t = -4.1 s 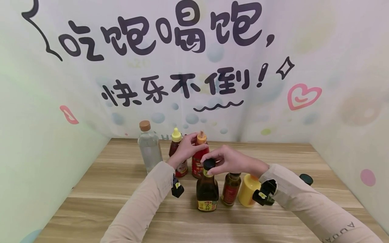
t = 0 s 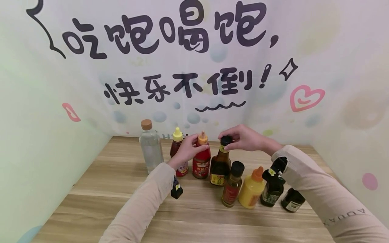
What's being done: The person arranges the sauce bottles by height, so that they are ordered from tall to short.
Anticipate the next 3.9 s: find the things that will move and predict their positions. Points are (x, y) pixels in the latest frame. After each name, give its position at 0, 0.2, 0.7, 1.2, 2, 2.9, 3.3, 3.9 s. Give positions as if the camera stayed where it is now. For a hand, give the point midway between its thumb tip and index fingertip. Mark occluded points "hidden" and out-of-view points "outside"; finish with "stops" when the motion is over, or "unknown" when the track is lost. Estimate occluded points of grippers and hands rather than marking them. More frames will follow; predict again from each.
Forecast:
brown sauce bottle with yellow label and black cap: (221, 165) (222, 164) (223, 162) (224, 160) (225, 161) (225, 161) (226, 161) (231, 155)
right hand: (220, 145) (222, 143) (223, 142) (223, 141) (223, 140) (223, 139) (223, 138) (233, 137)

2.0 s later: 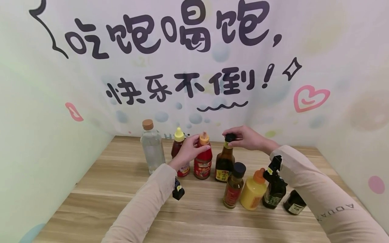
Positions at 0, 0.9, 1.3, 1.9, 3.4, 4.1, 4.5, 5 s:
brown sauce bottle with yellow label and black cap: (226, 162) (226, 162) (227, 162) (237, 155) stops
left hand: (208, 141) (208, 141) (207, 140) (205, 136) (240, 164) (243, 173) stops
right hand: (224, 140) (224, 139) (225, 138) (234, 138) (252, 163) (252, 173) stops

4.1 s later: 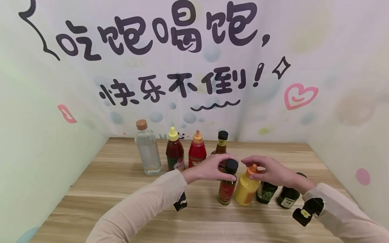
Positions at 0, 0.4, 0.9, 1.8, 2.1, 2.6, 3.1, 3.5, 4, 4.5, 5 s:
slim oil bottle with red label and black cap: (227, 185) (227, 185) (227, 184) (227, 185) (227, 184) (227, 184) (227, 185) (227, 179) (230, 173) (233, 170) (235, 167)
left hand: (235, 169) (235, 170) (234, 172) (234, 172) (234, 172) (234, 171) (236, 170) (235, 164) (237, 159) (240, 156) (243, 152)

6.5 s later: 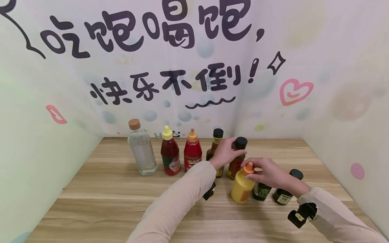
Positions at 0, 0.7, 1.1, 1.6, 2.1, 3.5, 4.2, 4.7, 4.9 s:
yellow squeeze bottle with orange cap: (243, 185) (243, 184) (243, 184) (242, 185) (242, 181) (253, 163) stops
right hand: (243, 173) (242, 172) (242, 173) (242, 173) (241, 170) (254, 148) stops

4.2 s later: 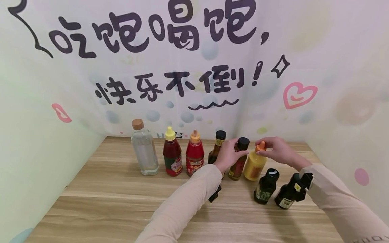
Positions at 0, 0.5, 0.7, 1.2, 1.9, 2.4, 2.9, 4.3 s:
left hand: (246, 148) (246, 149) (246, 148) (246, 148) (245, 147) (244, 144) (242, 146) (282, 172)
right hand: (255, 150) (255, 151) (256, 151) (257, 152) (258, 153) (263, 147) (275, 147) (291, 169)

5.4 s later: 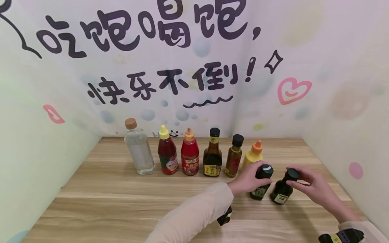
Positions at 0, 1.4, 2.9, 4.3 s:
small dark bottle with green label and white-marked cap: (261, 183) (264, 180) (274, 168) (275, 166)
left hand: (271, 173) (273, 170) (281, 159) (281, 157)

